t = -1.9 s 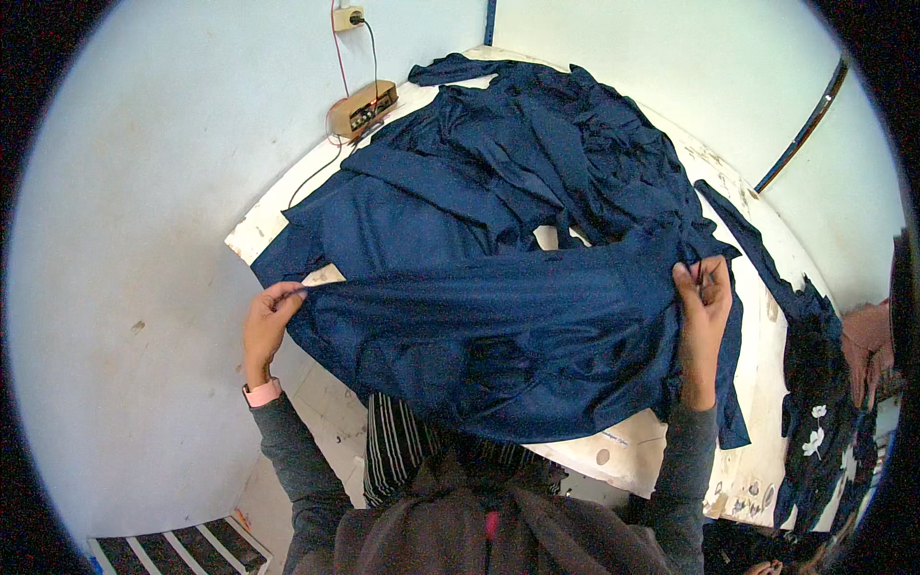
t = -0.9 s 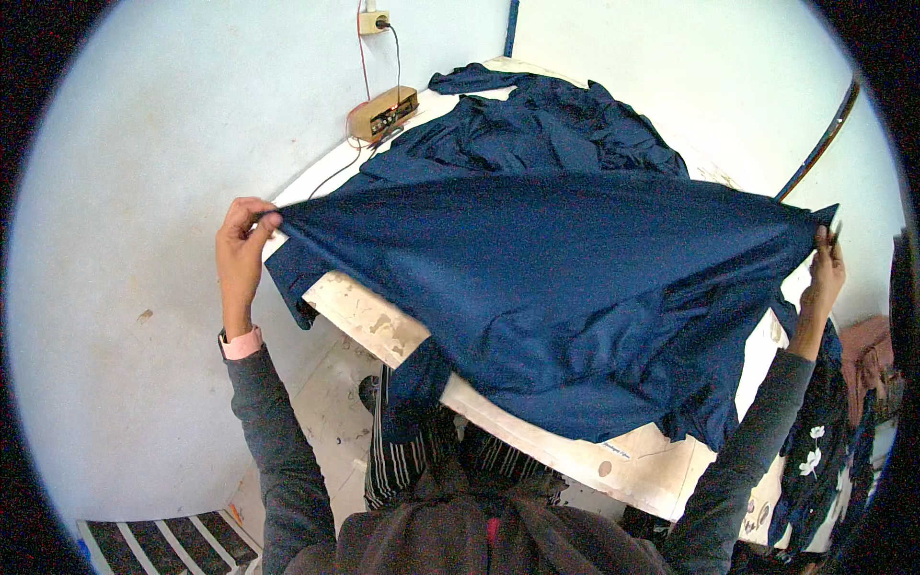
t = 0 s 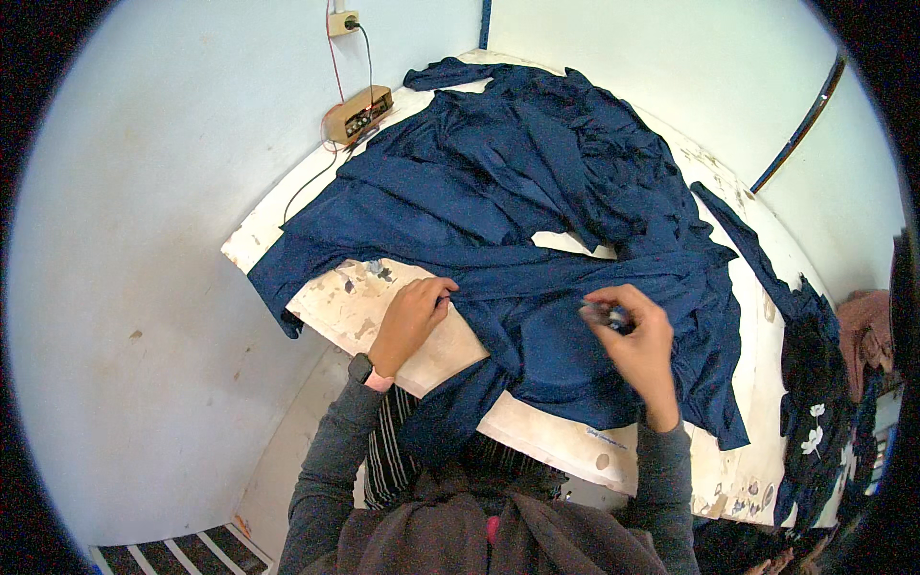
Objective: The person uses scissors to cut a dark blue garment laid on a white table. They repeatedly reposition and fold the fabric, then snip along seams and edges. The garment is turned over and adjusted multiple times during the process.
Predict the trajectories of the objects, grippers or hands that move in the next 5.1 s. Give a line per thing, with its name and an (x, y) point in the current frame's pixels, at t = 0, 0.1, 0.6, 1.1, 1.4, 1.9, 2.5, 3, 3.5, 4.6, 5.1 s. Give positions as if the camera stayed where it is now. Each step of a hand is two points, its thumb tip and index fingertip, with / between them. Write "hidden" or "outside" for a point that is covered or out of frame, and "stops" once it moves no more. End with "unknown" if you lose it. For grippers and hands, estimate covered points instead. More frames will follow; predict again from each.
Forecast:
dark blue garment: (589, 331) (580, 344) (600, 326) (613, 321) (617, 324) (618, 326) (621, 327) (628, 318) (564, 285) (527, 294) (544, 299)
small black thread scissors: (609, 316) (587, 328) (527, 332) (541, 347) (542, 361) (532, 363) (533, 367) (536, 353) (557, 354) (659, 243) (568, 359)
left hand: (446, 305)/(449, 284) (453, 308)/(450, 281) (460, 347)/(425, 293) (478, 353)/(432, 299) (475, 346)/(441, 299) (479, 346)/(454, 303) (491, 362)/(448, 315) (510, 376)/(492, 369) (305, 224)/(382, 186) (261, 227)/(275, 223) (436, 296)/(443, 282)
right hand: (587, 316)/(592, 297) (558, 326)/(562, 298) (488, 335)/(491, 320) (513, 347)/(531, 329) (519, 360)/(537, 351) (515, 361)/(530, 357) (512, 361)/(529, 354) (528, 351)/(527, 333) (530, 360)/(569, 342) (638, 232)/(647, 210) (553, 378)/(586, 343)

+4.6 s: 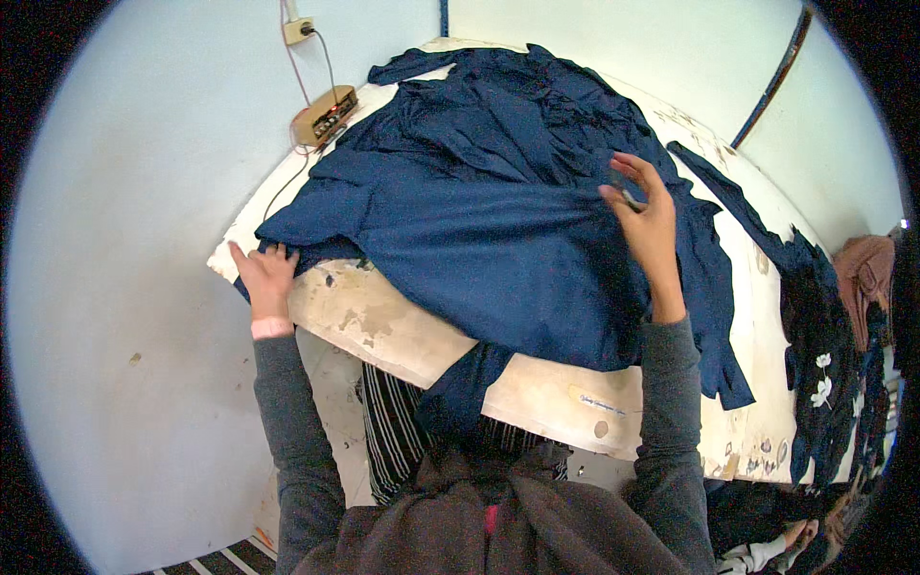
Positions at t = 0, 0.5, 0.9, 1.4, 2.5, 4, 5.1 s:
dark blue garment: (503, 266) (519, 269) (489, 264) (490, 275) (474, 320) (476, 323) (486, 307)
small black thread scissors: (631, 200) (552, 327) (660, 305) (660, 322) (551, 428) (646, 383) (558, 396)
left hand: (241, 235)/(255, 231) (412, 279)/(418, 264) (182, 244)/(197, 233) (231, 273)/(226, 266) (448, 439)/(462, 422) (429, 398)/(435, 386) (447, 340)/(442, 288)
right hand: (608, 191)/(614, 168) (539, 348)/(568, 309) (647, 315)/(650, 298) (638, 334)/(638, 316) (531, 449)/(531, 418) (625, 380)/(646, 366) (531, 402)/(535, 395)

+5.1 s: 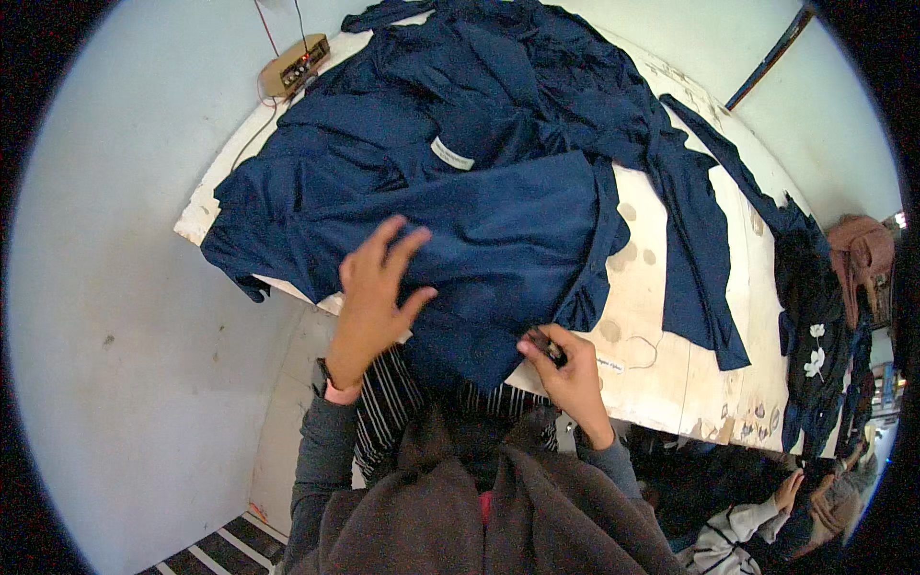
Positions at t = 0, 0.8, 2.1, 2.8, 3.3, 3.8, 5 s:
dark blue garment: (467, 252) (470, 283) hidden hidden hidden hidden hidden
dark blue garment: hidden (592, 94) (592, 94) (558, 73) (525, 230) (540, 231) (533, 244)
small black thread scissors: (548, 349) (538, 359) (649, 284) (631, 127) (675, 250) (525, 328) (494, 320)
left hand: (425, 288)/(417, 230) (497, 464)/(522, 425) (431, 442)/(470, 311) (421, 284)/(400, 243) (393, 285)/(370, 245) (467, 302)/(465, 275) (461, 303)/(455, 301)
right hand: (519, 355)/(523, 348) (531, 379)/(524, 331) (626, 290)/(618, 284) (603, 117)/(604, 105) (658, 266)/(660, 235) (507, 345)/(524, 319) (494, 334)/(506, 316)

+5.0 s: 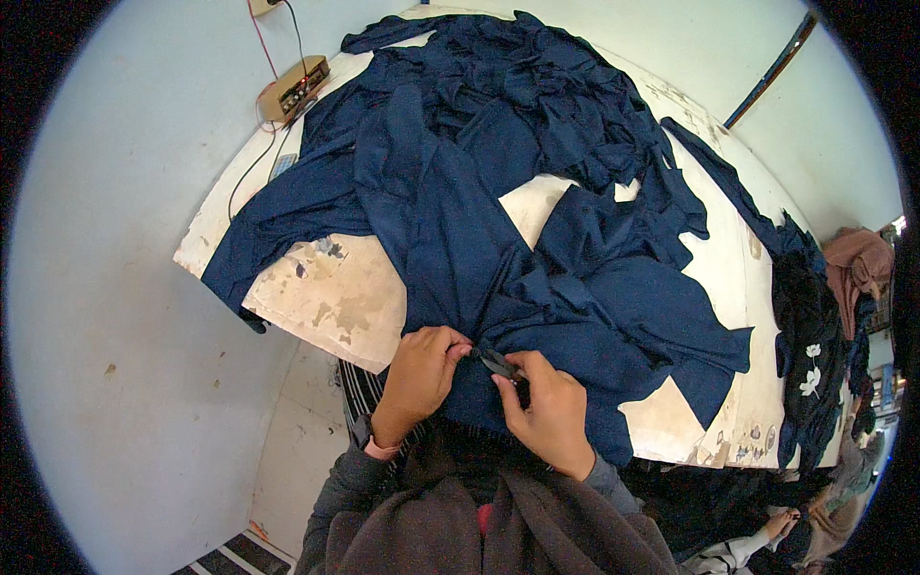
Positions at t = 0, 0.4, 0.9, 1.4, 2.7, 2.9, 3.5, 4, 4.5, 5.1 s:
dark blue garment: (539, 295) (540, 294) (546, 295) (550, 295) (512, 302) (505, 308) (522, 301) (518, 300) (522, 298) (533, 318)
small black thread scissors: (499, 365) (488, 366) (549, 392) (537, 363) (405, 336) (410, 351) (427, 395) (412, 394) (453, 407) (526, 407)
left hand: (466, 346)/(460, 343) (467, 341)/(460, 334) (513, 367)/(504, 358) (495, 383)/(509, 371) (395, 340)/(389, 329) (395, 337)/(391, 327) (397, 383)/(399, 388) (384, 393)/(391, 395) (412, 395)/(417, 397) (446, 384)/(452, 360)
right hand: (499, 378)/(511, 362) (491, 376)/(499, 362) (540, 395)/(544, 380) (537, 373)/(550, 362) (418, 345)/(422, 339) (419, 345)/(419, 339) (428, 404)/(434, 390) (421, 404)/(423, 390) (462, 419)/(465, 399) (478, 408)/(479, 378)

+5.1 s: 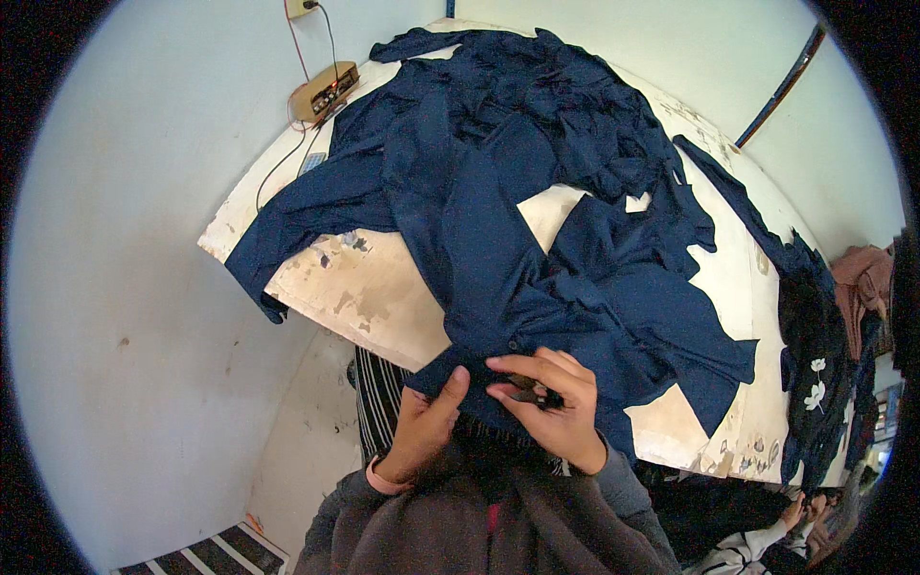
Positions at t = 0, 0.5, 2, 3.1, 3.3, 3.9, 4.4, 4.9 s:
small black thread scissors: (536, 394) (542, 373) (528, 359) (535, 350) (501, 366) (531, 347) (507, 361) (578, 324)
left hand: (461, 371)/(467, 351) (438, 358)/(458, 345) (443, 349)/(454, 329) (447, 346)/(456, 327) (455, 356)/(455, 330) (452, 349)/(464, 331) (442, 349)/(462, 331) (490, 361)/(494, 301)
right hand: (490, 394)/(494, 362) (488, 369)/(490, 358) (490, 368)/(496, 345) (491, 347)/(493, 329) (480, 355)/(477, 331) (484, 350)/(490, 334) (479, 372)/(496, 331) (537, 328)/(541, 315)

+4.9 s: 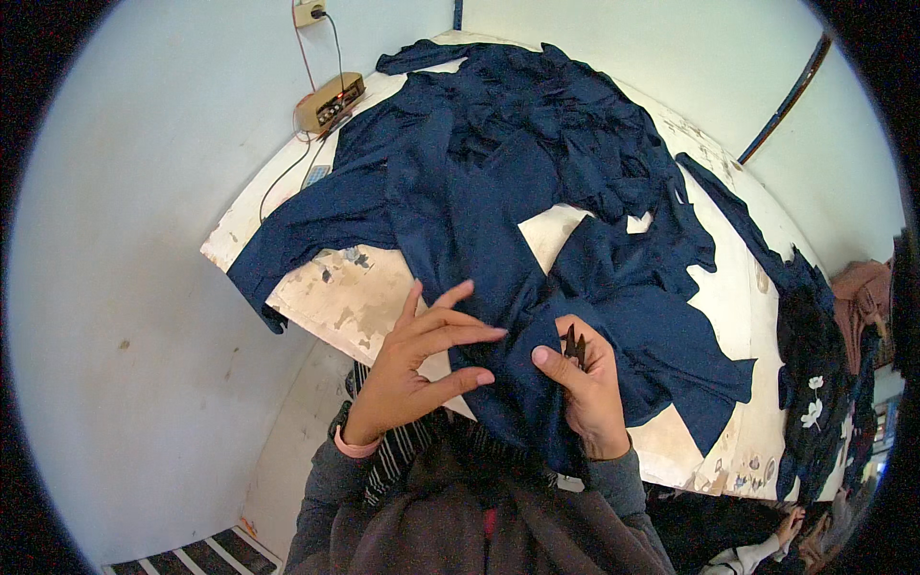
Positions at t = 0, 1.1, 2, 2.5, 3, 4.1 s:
dark blue garment: (546, 309) (552, 306) (548, 316) (540, 313) (545, 311) (524, 315)
small black thread scissors: (575, 349) (537, 372) (530, 408) (530, 419) (483, 413) (541, 357)
left hand: (487, 383)/(493, 325) (486, 367)/(482, 349) (436, 344)/(421, 301) (458, 384)/(419, 313) (470, 398)/(429, 312) (379, 262)/(344, 242)
right hand: (534, 352)/(539, 339) (512, 373)/(529, 353) (519, 391)/(515, 376) (484, 416)/(498, 373) (501, 395)/(496, 372) (529, 359)/(537, 339)

